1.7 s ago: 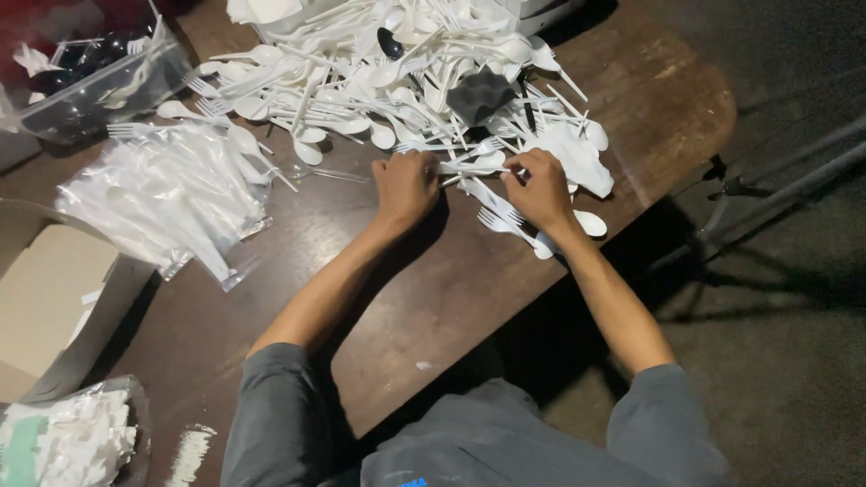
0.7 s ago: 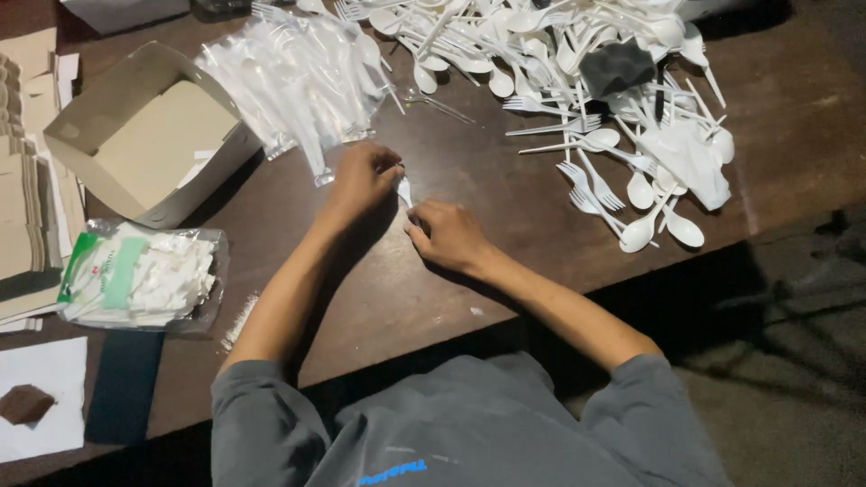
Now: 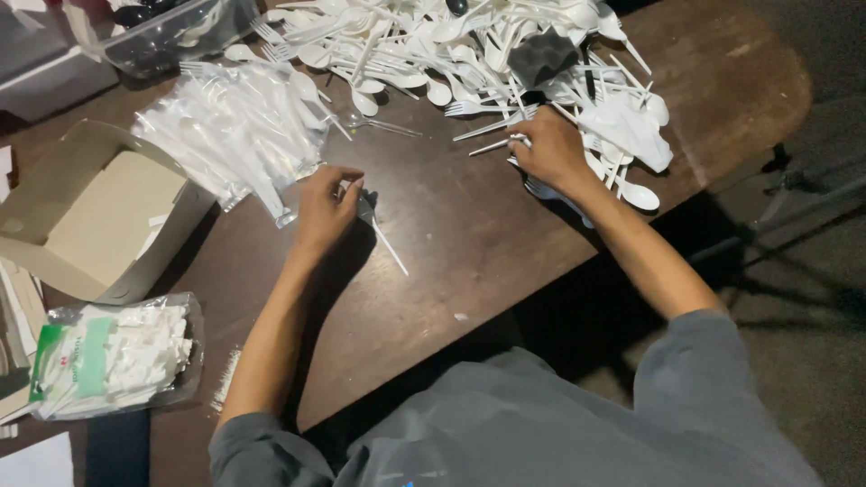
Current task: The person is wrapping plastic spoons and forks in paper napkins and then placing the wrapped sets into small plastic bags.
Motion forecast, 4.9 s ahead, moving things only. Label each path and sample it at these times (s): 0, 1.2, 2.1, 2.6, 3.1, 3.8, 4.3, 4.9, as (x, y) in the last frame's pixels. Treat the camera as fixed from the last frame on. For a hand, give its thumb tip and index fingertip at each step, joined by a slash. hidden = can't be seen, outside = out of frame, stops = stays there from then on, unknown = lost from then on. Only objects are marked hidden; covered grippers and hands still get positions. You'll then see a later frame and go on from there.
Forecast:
white plastic spoon: (506, 141) (350, 215) (366, 234) stops
white paper napkin: hidden hidden hidden outside outside (288, 34) (288, 217) (276, 210)
left hand: (361, 182)/(362, 174) (324, 198)/(324, 179) (303, 150)/(304, 147) (259, 121)/(258, 113) (257, 123)/(255, 112) (264, 129)/(258, 128) (252, 234)/(215, 217) (254, 219)/(228, 204)
right hand: (514, 146)/(511, 132) (364, 246)/(348, 222) (375, 104)/(379, 107) outside outside (313, 12)/outside (310, 215)/(311, 210) (287, 227)/(285, 228)

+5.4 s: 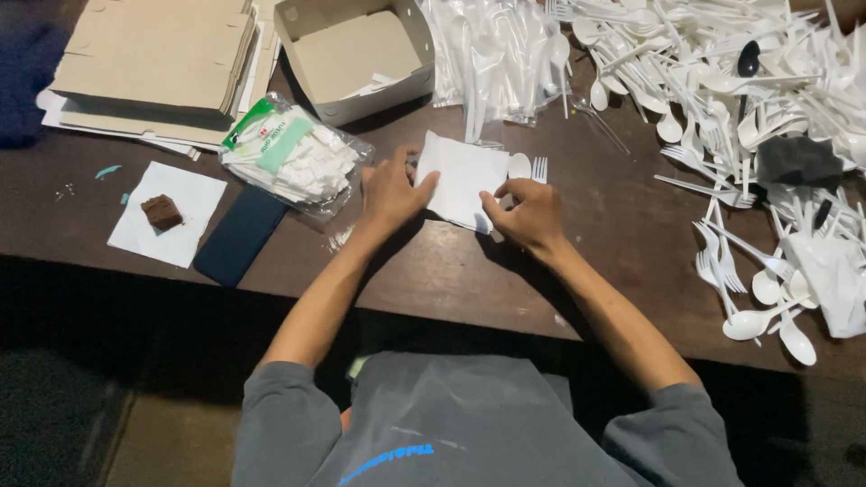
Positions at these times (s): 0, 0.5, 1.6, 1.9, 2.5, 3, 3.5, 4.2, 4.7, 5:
white paper napkin: (463, 180) (456, 176) (468, 196) (455, 183) (454, 182) (450, 181) (453, 176) (501, 132) (524, 142) (514, 143)
white paper napkin: hidden hidden (460, 153) (505, 145) (419, 24) (357, 59) (323, 42) (337, 43) stops
left hand: (438, 179)/(419, 153) (429, 170)/(419, 170) (464, 166)/(451, 153) (502, 199)/(504, 124) (371, 31)/(377, 22) (312, 53)/(323, 45) (366, 24)/(367, 20) (493, 104)/(486, 85) (508, 141)/(497, 137) (505, 136)/(498, 131)
right hand: (485, 191)/(497, 196) (439, 194)/(449, 172) (481, 140)/(477, 126) (542, 97)/(533, 91) (519, 78)/(519, 68) (451, 163)/(468, 140) (453, 160)/(469, 153) (537, 114)/(540, 93) (560, 117)/(567, 110) (555, 117)/(560, 114)

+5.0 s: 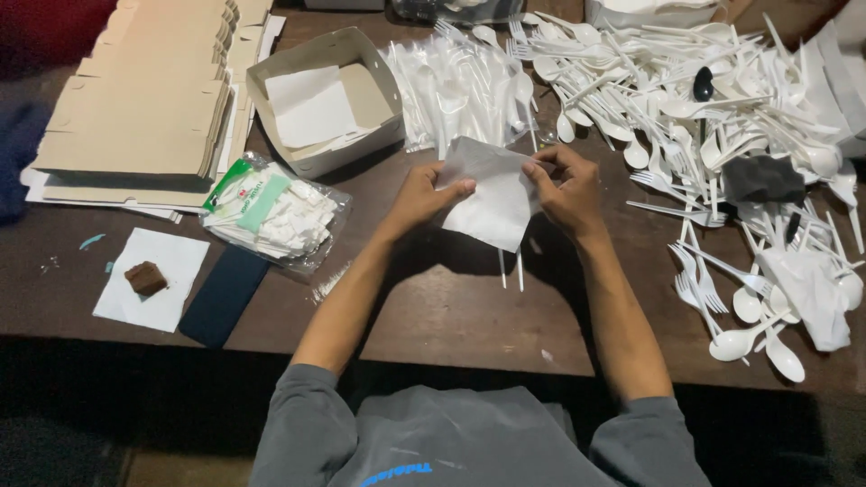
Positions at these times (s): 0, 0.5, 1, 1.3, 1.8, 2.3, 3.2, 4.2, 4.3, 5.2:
white plastic fork: (520, 260) (520, 260) (520, 260) (520, 260) (520, 260) (520, 260) (520, 260) (488, 248) stops
white plastic spoon: (502, 260) (502, 260) (502, 260) (502, 237) (538, 230) (518, 218) (487, 242) (492, 248) (490, 246) (505, 246)
white paper napkin: (487, 193) (455, 202) (440, 215) (449, 229) (490, 235) (486, 239) (494, 242) stops
left hand: (478, 185)/(472, 179) (440, 191)/(437, 186) (416, 213)/(409, 210) (419, 207)/(410, 219) (472, 220)/(460, 220) (447, 218)/(443, 218) (456, 213)/(459, 201) (455, 208)/(456, 204) (455, 208)/(456, 204) (540, 170)/(538, 168)
right hand: (525, 163)/(530, 160) (501, 171)/(507, 155) (509, 200)/(525, 198) (499, 236)/(519, 239) (534, 232)/(546, 229) (517, 221)/(526, 225) (509, 229)/(520, 237) (488, 250)/(499, 250) (492, 249)/(499, 250) (535, 234)/(545, 242)

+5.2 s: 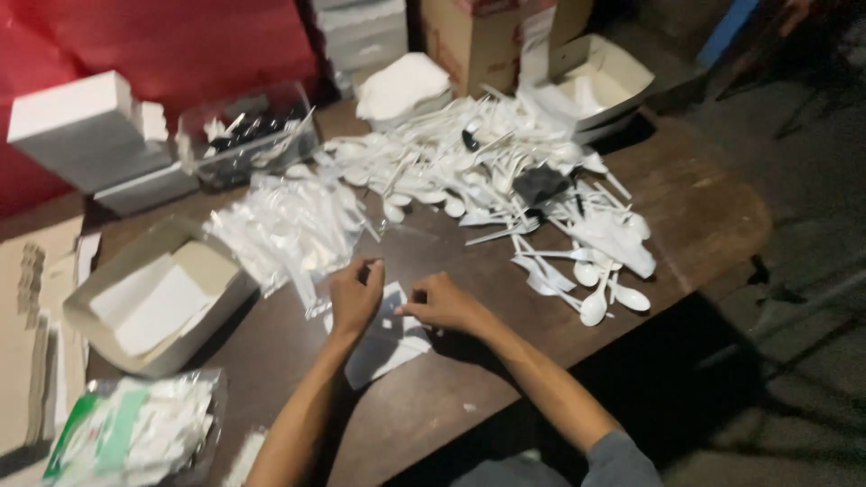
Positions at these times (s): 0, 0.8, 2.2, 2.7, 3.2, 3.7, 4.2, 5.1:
clear plastic bag with red print: (536, 47) (536, 47) (546, 32) (598, 9) (423, 156) (393, 227) (427, 207) (397, 283)
bundle of small clear plastic bags: hidden hidden hidden hidden (393, 285) (365, 312) (394, 291) (411, 254)
left hand: (378, 262)/(378, 261) (496, 200)/(492, 192) (502, 177)/(507, 173) (504, 139)/(493, 121) (423, 157)/(421, 142) (387, 239)/(375, 215) (394, 301)/(378, 268) (400, 287)/(386, 278)
right hand: (400, 315)/(414, 315) (527, 158)/(529, 163) (531, 56)/(547, 25) (585, 36)/outside (455, 87)/(475, 45) (412, 170)/(419, 135) (462, 153)/(485, 122) (380, 301)/(387, 290)

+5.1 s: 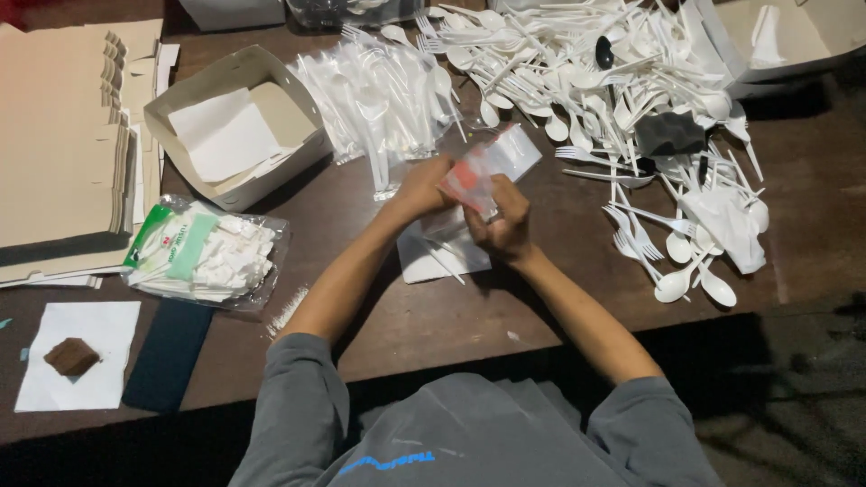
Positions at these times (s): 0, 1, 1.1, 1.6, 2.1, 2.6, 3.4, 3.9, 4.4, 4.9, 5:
clear plastic bag with red print: (474, 187) (463, 195) (464, 190) (375, 185) (349, 194) (335, 194) (341, 186) (343, 189) (369, 167) (417, 131) (428, 130)
bundle of small clear plastic bags: (501, 160) (495, 162) (497, 153) (449, 150) (427, 171) (427, 177) (457, 167) (443, 194) stops
left hand: (472, 192)/(458, 178) (463, 185)/(466, 165) (460, 184)/(464, 162) (422, 148)/(439, 131) (400, 149)/(407, 141) (387, 152)/(399, 149) (364, 143)/(373, 142) (365, 137)/(372, 132) (393, 127)/(399, 112) (357, 119)/(345, 82) (362, 109)/(347, 75)
right hand: (459, 199)/(469, 191) (500, 180)/(532, 133) (506, 172)/(532, 127) (458, 155)/(483, 134) (466, 146)/(461, 153) (466, 166)/(461, 172) (504, 154)/(504, 159) (449, 205)/(466, 198) (445, 141)/(448, 109) (524, 138)/(526, 114) (527, 137)/(533, 112)

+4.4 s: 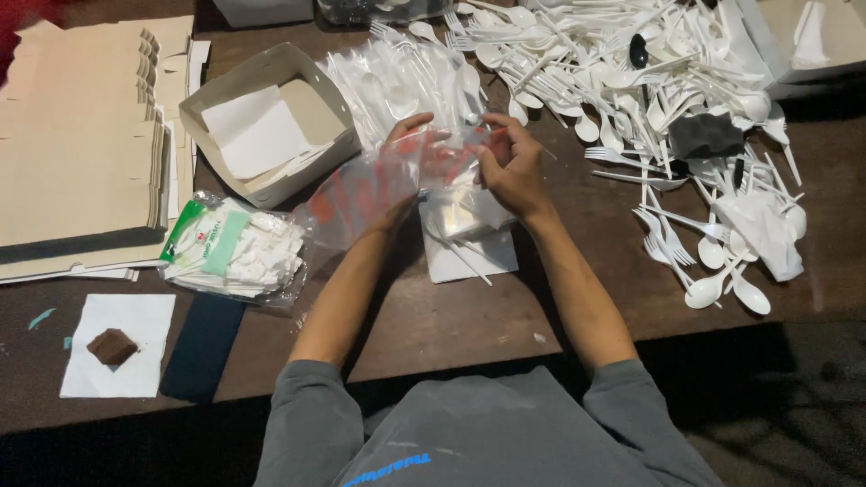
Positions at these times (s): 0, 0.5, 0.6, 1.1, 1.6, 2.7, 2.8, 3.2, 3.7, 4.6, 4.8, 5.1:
clear plastic bag with red print: (399, 173) (449, 137) (459, 136) (511, 126) (608, 93) (825, 10) (831, 9) outside outside (797, 28) stops
bundle of small clear plastic bags: (470, 210) (470, 210) (470, 210) (470, 210) (499, 183) (503, 190) (503, 191) (498, 193) (496, 196) (474, 198) stops
left hand: (424, 133)/(429, 118) (391, 126)/(379, 89) (395, 116)/(381, 82) (500, 187)/(504, 113) (490, 174)/(490, 147) (521, 194)/(530, 156) (523, 195)/(531, 158) (523, 196)/(526, 160) (522, 195)/(525, 160) (460, 225)/(450, 176) (465, 229)/(452, 178) (472, 228)/(453, 182)
right hand: (477, 148)/(481, 117) (556, 146)/(558, 122) (559, 145)/(567, 119) (489, 133)/(518, 95) (630, 112)/(632, 105) (852, 59)/(846, 51) (859, 60)/(854, 50) outside (796, 40)/(828, 23) (467, 206)/(476, 169) (465, 212)/(473, 175) (485, 197)/(482, 169)

